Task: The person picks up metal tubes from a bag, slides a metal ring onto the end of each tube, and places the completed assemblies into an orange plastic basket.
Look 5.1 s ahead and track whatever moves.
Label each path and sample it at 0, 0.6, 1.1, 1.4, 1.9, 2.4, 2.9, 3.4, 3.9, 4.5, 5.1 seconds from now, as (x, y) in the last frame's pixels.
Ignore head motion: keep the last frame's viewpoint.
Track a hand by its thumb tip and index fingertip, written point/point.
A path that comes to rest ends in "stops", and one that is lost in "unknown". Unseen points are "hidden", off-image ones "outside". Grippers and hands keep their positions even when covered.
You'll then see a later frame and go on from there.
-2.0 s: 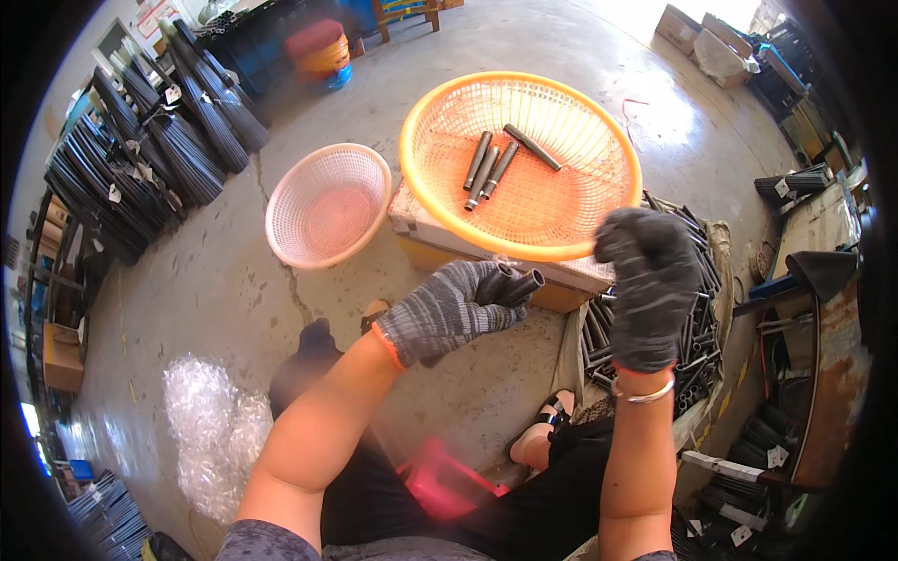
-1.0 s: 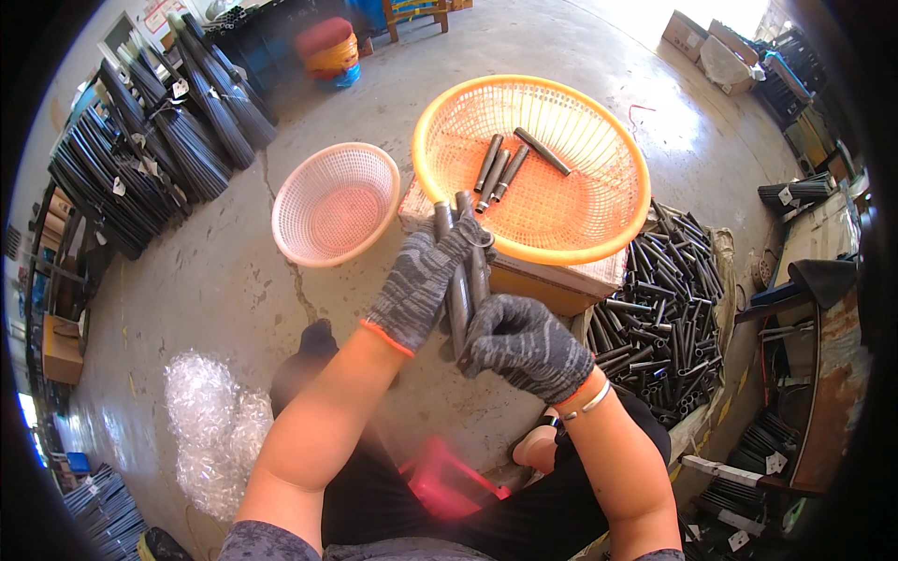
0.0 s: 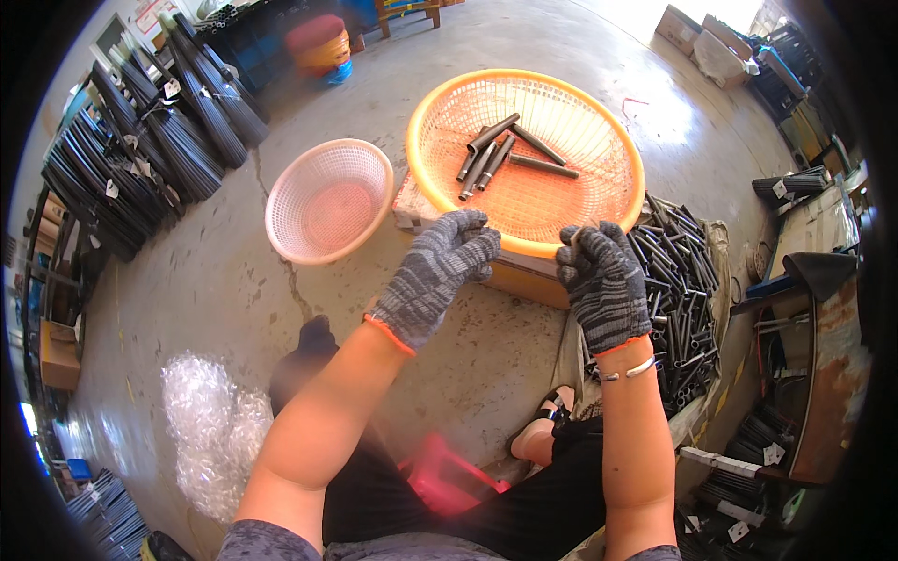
dark metal tube: hidden hidden hidden hidden hidden (588, 356) (584, 349) (652, 294) (503, 228) (507, 268) (505, 272)
dark metal tube: hidden hidden hidden hidden hidden hidden hidden (675, 356) (543, 350) (522, 300) (527, 283)
small flat brownish scraper: (574, 238) (707, 192) hidden hidden hidden hidden hidden hidden hidden (567, 261) (569, 265)
left hand: (493, 238)/(485, 220) (486, 219)/(491, 207) (496, 258)/(498, 235) (509, 277)/(503, 252) (515, 291)/(514, 264) (523, 289)/(531, 262) (514, 294)/(520, 265) (581, 295)/(606, 259) (518, 255)/(517, 223) (543, 305)/(544, 272) (539, 305)/(543, 270)
right hand: (591, 234)/(593, 231) (700, 209)/(701, 191) (604, 401)/(609, 402) (596, 389)/(594, 383) (600, 389)/(599, 385) (599, 379)/(601, 373) (566, 380)/(565, 376) (643, 389)/(643, 378) (574, 290)/(573, 284) (592, 265)/(589, 246) (572, 282)/(577, 264)

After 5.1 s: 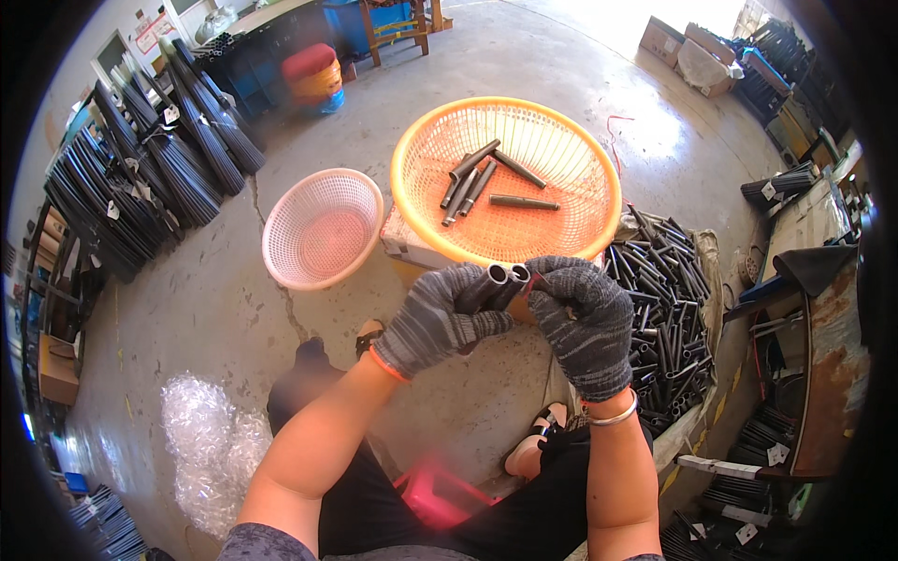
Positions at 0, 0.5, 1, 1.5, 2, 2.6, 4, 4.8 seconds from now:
dark metal tube: (477, 292) (499, 312) (493, 303) (474, 321) (475, 314) (464, 332) (468, 284) (448, 277)
dark metal tube: (498, 302) (505, 288) (504, 283) (501, 318) (500, 293) (469, 357) (486, 312) (474, 290)
left hand: (510, 322)/(513, 289) (514, 315)/(513, 284) (516, 316)/(516, 281) (507, 347)/(520, 303) (510, 325)/(516, 284) (494, 359)/(509, 343) (502, 320)/(494, 301) (469, 266)/(472, 244)
right hand: (539, 298)/(542, 281) (536, 291)/(536, 277) (532, 284)/(536, 275) (546, 288)/(546, 277) (521, 300)/(520, 284) (529, 290)/(540, 288) (515, 300)/(517, 290) (539, 295)/(540, 278)

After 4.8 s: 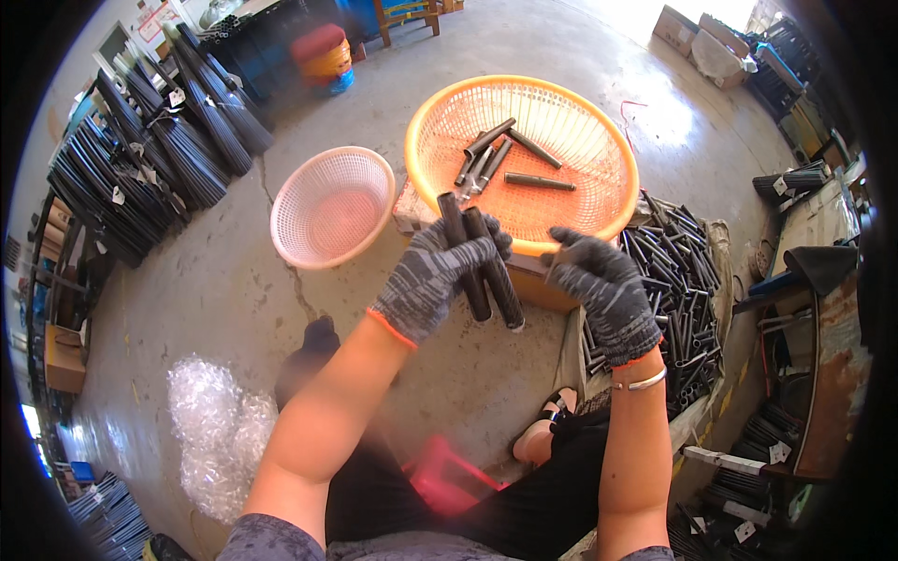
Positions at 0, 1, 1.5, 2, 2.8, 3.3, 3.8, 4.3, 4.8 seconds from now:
dark metal tube: (464, 257) (552, 210) (509, 192) stops
dark metal tube: (494, 269) (571, 214) (506, 362) (506, 362) (490, 375) (487, 378) (484, 355) (508, 206) (508, 206)
small flat brownish scraper: (554, 264) (527, 264) (559, 235) hidden hidden hidden hidden hidden hidden
left hand: (490, 244)/(492, 222) (475, 230)/(468, 212) (473, 231)/(471, 213) (454, 214)/(456, 202) (461, 183)/(449, 177) (496, 216)/(481, 209) (418, 173)/(423, 165) (406, 178)/(414, 168) (443, 202)/(451, 188)
right hand: (560, 276)/(560, 259) (545, 256)/(545, 247) (552, 253)/(554, 246) (516, 318)/(516, 311) (498, 389)/(503, 386) (501, 393)/(501, 393) (474, 369)/(475, 364) (671, 337)/(674, 312) (663, 382)/(665, 381)

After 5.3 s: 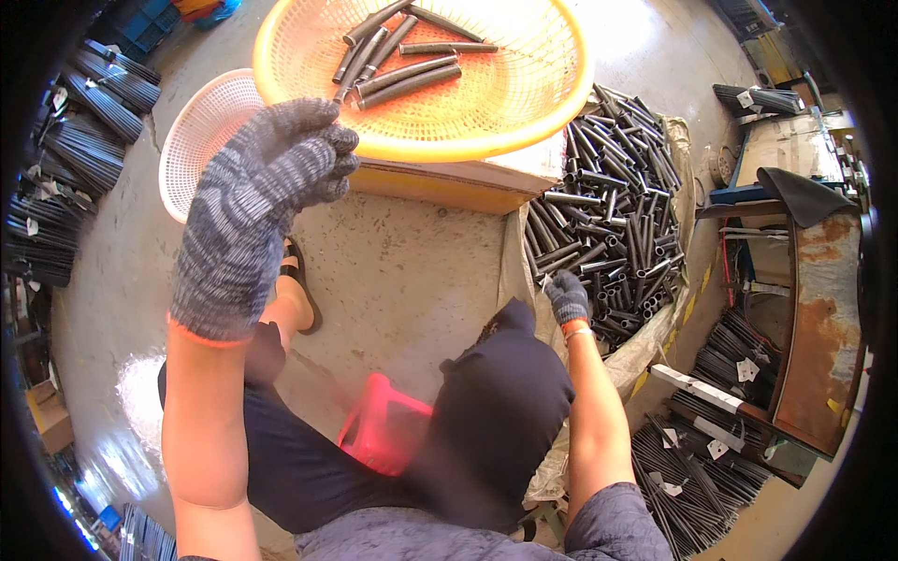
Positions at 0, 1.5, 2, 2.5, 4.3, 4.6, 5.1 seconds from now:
dark metal tube: hidden (431, 204) (373, 130) (409, 144) (379, 167) (344, 153) (341, 163)
dark metal tube: hidden (408, 370) (404, 217) (433, 194) (387, 276) (387, 274) (380, 272)
small flat brownish scraper: hidden hidden hidden (482, 193) (462, 195) (461, 194) hidden
left hand: (319, 141)/(332, 109) (450, 424)/(539, 318) (433, 254)/(446, 206) (461, 238)/(457, 198) (425, 267)/(436, 212) (405, 257)/(417, 191) (401, 258)/(421, 203)
right hand: (546, 284)/(553, 283) (485, 370)/(469, 330) (506, 175)/(498, 153) (509, 204)/(525, 176) (493, 207)/(501, 189) (469, 215)/(477, 184) (466, 211)/(463, 181)

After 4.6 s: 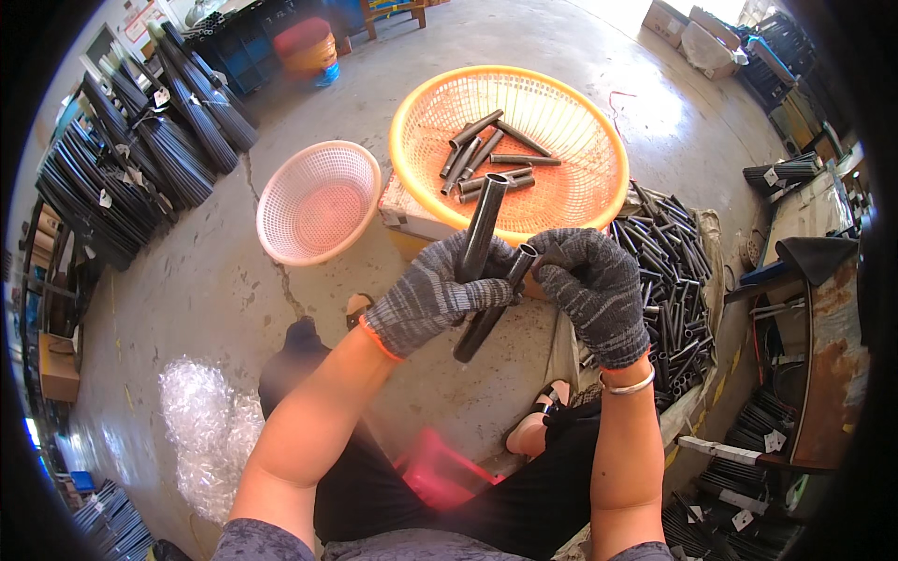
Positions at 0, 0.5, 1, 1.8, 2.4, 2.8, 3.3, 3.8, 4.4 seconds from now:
dark metal tube: (480, 229) (476, 234) (480, 242) (484, 253) (489, 267) (493, 256) (481, 260) (495, 272) (485, 285)
dark metal tube: (495, 303) (491, 302) (489, 308) (487, 310) (485, 331) (480, 319) (460, 322) (460, 326) hidden
small flat brownish scraper: (542, 261) hidden hidden (544, 278) (585, 246) (611, 224) (576, 236) (541, 249) (527, 258)
left hand: (511, 291)/(516, 258) (508, 292)/(517, 265) (506, 303)/(514, 274) (503, 313)/(513, 286) (499, 328)/(514, 301) (500, 319)/(513, 291) (489, 319)/(498, 291) (491, 320)/(499, 295) (490, 315)/(495, 301)
right hand: (545, 274)/(551, 256) (544, 271)/(544, 253) (538, 269)/(539, 257) (538, 292)/(543, 280) (531, 272)/(535, 265) (593, 238)/(605, 235) (600, 232)/(609, 226) (535, 264)/(538, 250) (520, 270)/(527, 261)

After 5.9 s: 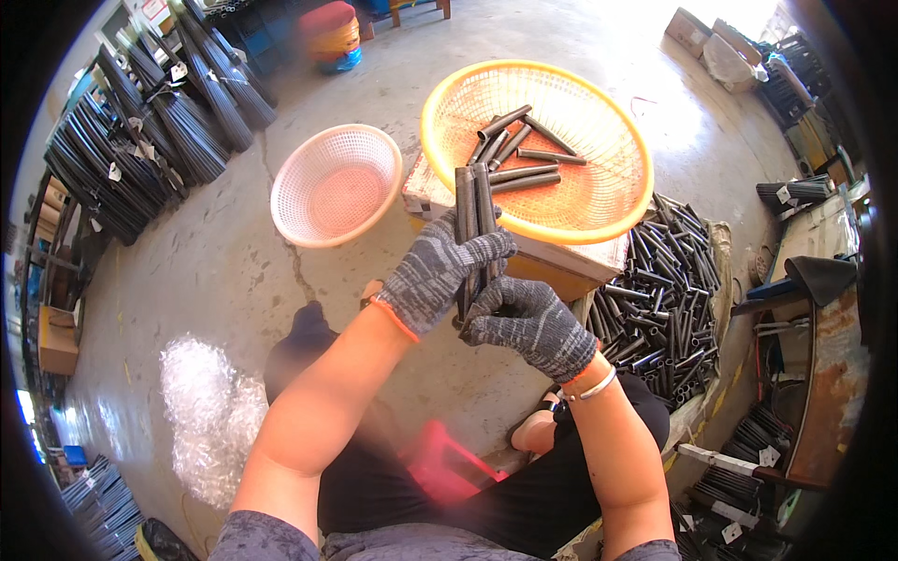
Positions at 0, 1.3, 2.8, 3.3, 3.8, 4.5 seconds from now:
dark metal tube: (467, 241) (568, 137) stops
dark metal tube: (487, 236) (562, 205) stops
dark metal tube: hidden hidden (582, 329) (581, 323) (578, 346) (590, 358)
dark metal tube: hidden hidden hidden hidden (587, 341) (600, 355)
left hand: (502, 239)/(501, 218) (509, 224)/(502, 204) (517, 271)/(511, 240) (520, 286)/(518, 251) (532, 294)/(529, 257) (533, 297)/(539, 259)
right hand: (477, 333)/(479, 321) (639, 221)/(648, 215) (577, 346)/(583, 339) (573, 347)/(576, 342) (581, 375)/(580, 371) (586, 391)/(589, 388)

